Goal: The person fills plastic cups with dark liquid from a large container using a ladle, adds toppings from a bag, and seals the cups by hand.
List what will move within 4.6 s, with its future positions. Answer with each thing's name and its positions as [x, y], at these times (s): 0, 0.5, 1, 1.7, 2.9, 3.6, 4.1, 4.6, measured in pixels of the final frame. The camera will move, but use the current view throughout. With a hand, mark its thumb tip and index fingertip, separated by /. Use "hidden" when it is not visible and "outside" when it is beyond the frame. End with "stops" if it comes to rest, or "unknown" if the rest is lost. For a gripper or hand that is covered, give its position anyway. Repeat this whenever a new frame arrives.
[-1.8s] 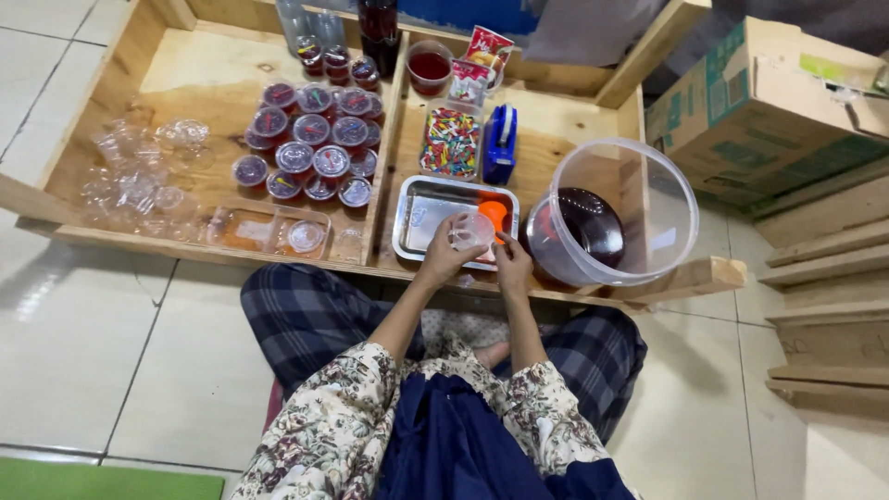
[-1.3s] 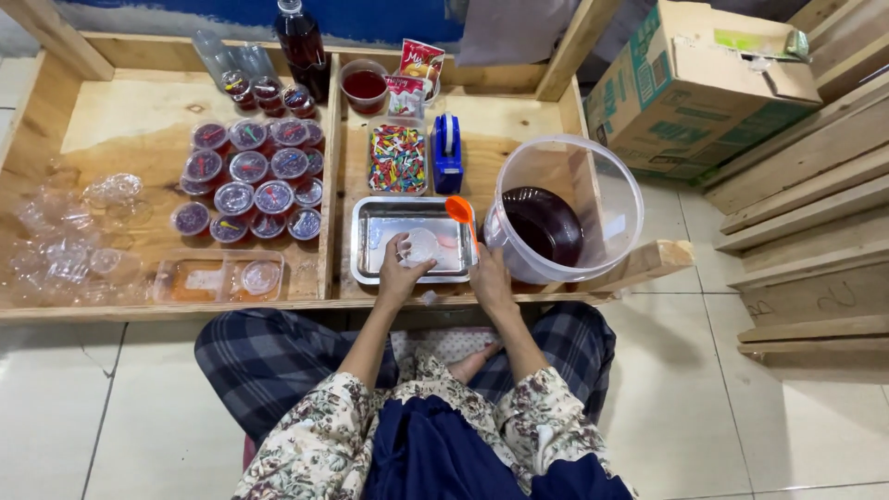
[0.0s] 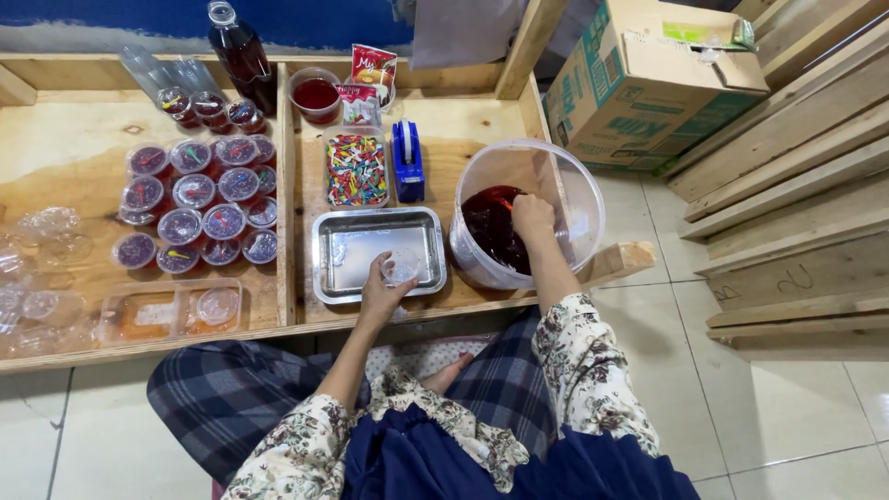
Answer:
small clear plastic cup: [400, 269] [405, 270] [404, 267] [406, 270] [409, 240] stops
orange plastic ladle: [506, 204] [491, 231] [516, 250] [500, 202] [478, 221] [488, 237] [496, 249] [507, 212]
left hand: [417, 282]/[387, 253] [422, 284]/[392, 254] [420, 282]/[390, 253] [423, 283]/[394, 256] [428, 252]/[395, 226] [427, 253]/[393, 225] [422, 251]/[389, 224] [420, 251]/[387, 222]
right hand: [521, 213]/[522, 211] [502, 227]/[506, 227] [531, 228]/[529, 229] [521, 207]/[516, 211] [493, 224]/[494, 224] [526, 213]/[524, 213] [505, 240]/[502, 241] [523, 217]/[521, 216]

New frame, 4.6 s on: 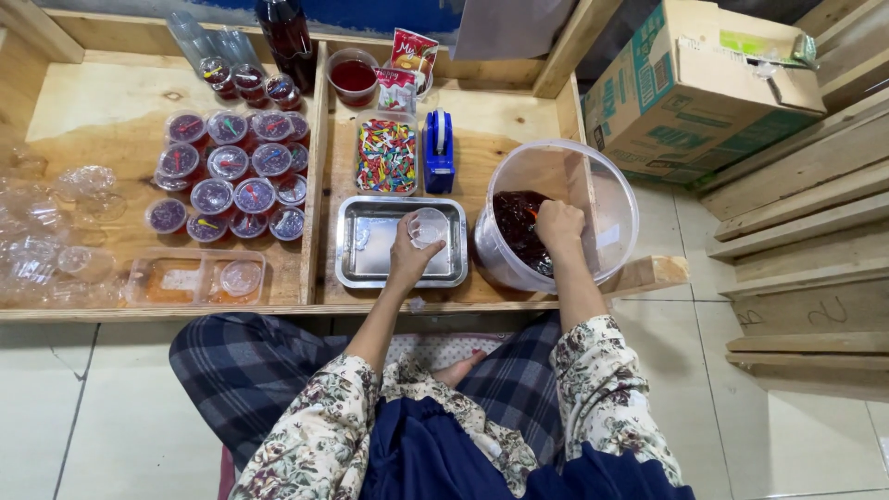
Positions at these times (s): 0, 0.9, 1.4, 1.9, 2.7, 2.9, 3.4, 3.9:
orange plastic ladle: [533, 212] [554, 206] [516, 238] [536, 207] [529, 236] [534, 224] [514, 239] [535, 219]
right hand: [549, 220]/[547, 218] [570, 218]/[567, 221] [528, 234]/[525, 233] [554, 215]/[551, 217] [552, 225]/[550, 227] [555, 219]/[553, 219] [515, 236]/[518, 235] [551, 211]/[548, 211]

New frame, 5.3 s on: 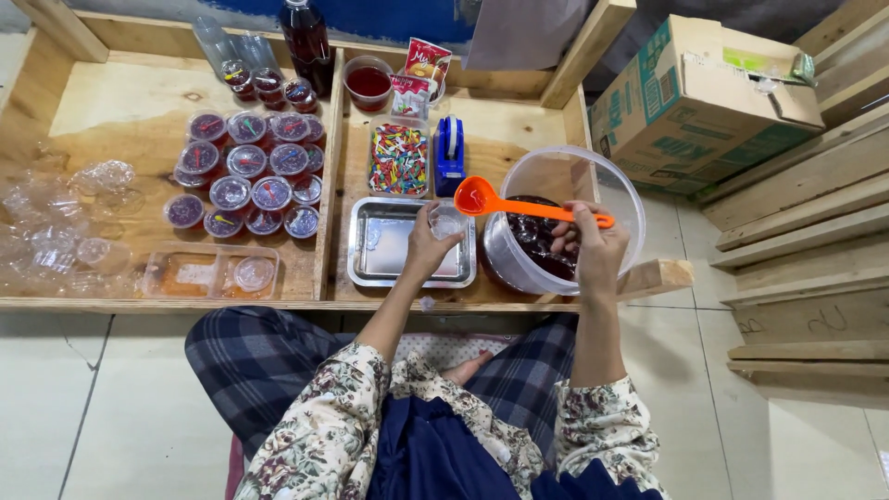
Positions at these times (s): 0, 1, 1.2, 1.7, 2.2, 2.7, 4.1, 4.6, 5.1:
orange plastic ladle: [521, 207] [543, 207] [554, 218] [553, 236] [572, 220] [497, 218] [554, 236] [568, 205] [499, 204]
right hand: [578, 207]/[567, 205] [590, 239]/[582, 231] [582, 222]/[578, 220] [595, 229]/[583, 227] [641, 226]/[626, 219] [535, 237]/[528, 228] [592, 227]/[583, 225] [640, 212]/[628, 207] [543, 211]/[533, 206]

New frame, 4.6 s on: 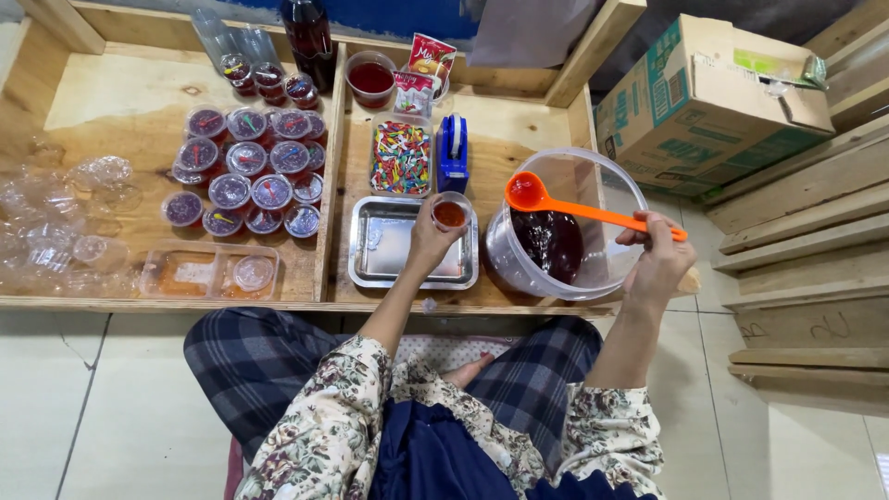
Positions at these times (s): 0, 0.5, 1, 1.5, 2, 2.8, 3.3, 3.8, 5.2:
small clear plastic cup: [449, 214] [445, 215] [445, 220] [445, 221] [442, 222] [447, 223] [442, 223] [438, 224] [416, 249]
orange plastic ladle: [576, 210] [507, 208] [484, 223] [573, 212] [541, 243] [551, 222] [492, 221] [473, 240] [459, 251]
left hand: [468, 230]/[440, 195] [467, 230]/[438, 195] [465, 235]/[437, 200] [463, 238]/[434, 202] [461, 239]/[433, 204] [466, 241]/[438, 204] [461, 241]/[433, 205] [457, 240]/[429, 207] [432, 260]/[407, 229]
right hand: [650, 218]/[639, 213] [552, 217]/[541, 211] [517, 263]/[513, 253] [625, 239]/[615, 233] [563, 234]/[556, 234] [618, 228]/[605, 223] [532, 239]/[524, 233] [488, 289]/[485, 278] [432, 242]/[431, 236]

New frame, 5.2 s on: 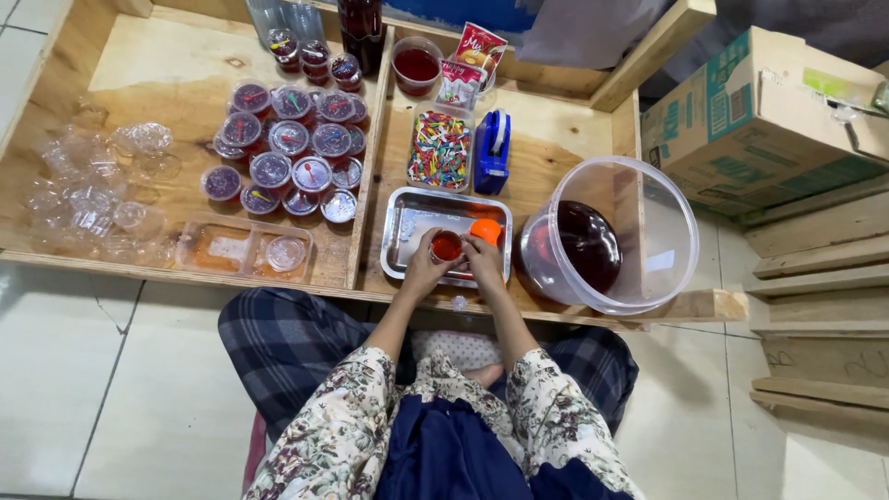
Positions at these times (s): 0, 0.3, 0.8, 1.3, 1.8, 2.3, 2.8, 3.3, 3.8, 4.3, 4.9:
round clear plastic lid: [285, 253] [285, 253] [285, 253] [285, 253] [285, 253] [287, 239] [288, 238] [334, 247] [437, 244] stops
left hand: [463, 262]/[441, 227] [459, 260]/[440, 227] [427, 258]/[425, 231] [293, 244]/[299, 231] [276, 246]/[271, 244] [276, 242]/[267, 240] [273, 234]/[264, 224] [323, 242]/[319, 228] [416, 238]/[412, 216] [427, 255]/[425, 230] [426, 256]/[424, 231]
right hand: [463, 242]/[462, 235] [462, 244]/[460, 237] [460, 238]/[463, 231] [330, 245]/[321, 237] [305, 271]/[300, 260] [305, 274]/[302, 269] [295, 261]/[282, 244] [344, 243]/[349, 219] [451, 236]/[450, 222] [453, 239]/[453, 229] [444, 259]/[438, 229]

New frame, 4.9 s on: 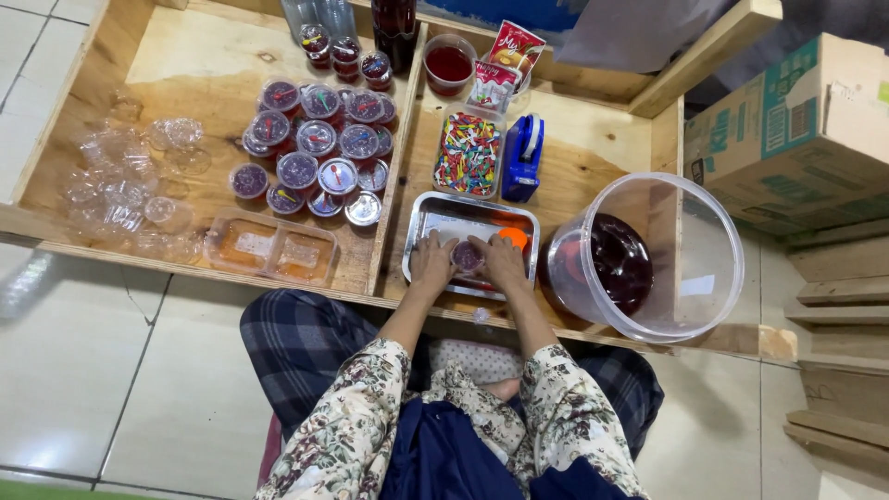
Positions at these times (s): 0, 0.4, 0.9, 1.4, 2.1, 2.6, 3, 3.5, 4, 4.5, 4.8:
left hand: [456, 266]/[456, 240] [456, 266]/[457, 240] [453, 263]/[455, 239] [450, 263]/[452, 242] [445, 242]/[456, 235] [442, 248]/[453, 236] [442, 241]/[454, 236] [443, 254]/[448, 237] [448, 259]/[449, 243] [445, 246]/[452, 242] [447, 264]/[448, 236]
right hand: [475, 271]/[470, 240] [472, 273]/[473, 240] [469, 266]/[477, 244] [472, 266]/[466, 240] [468, 261]/[474, 242] [459, 266]/[460, 232] [458, 262]/[459, 232] [455, 265]/[474, 238] [461, 264]/[469, 236] [458, 264]/[472, 241] [467, 263]/[470, 239]

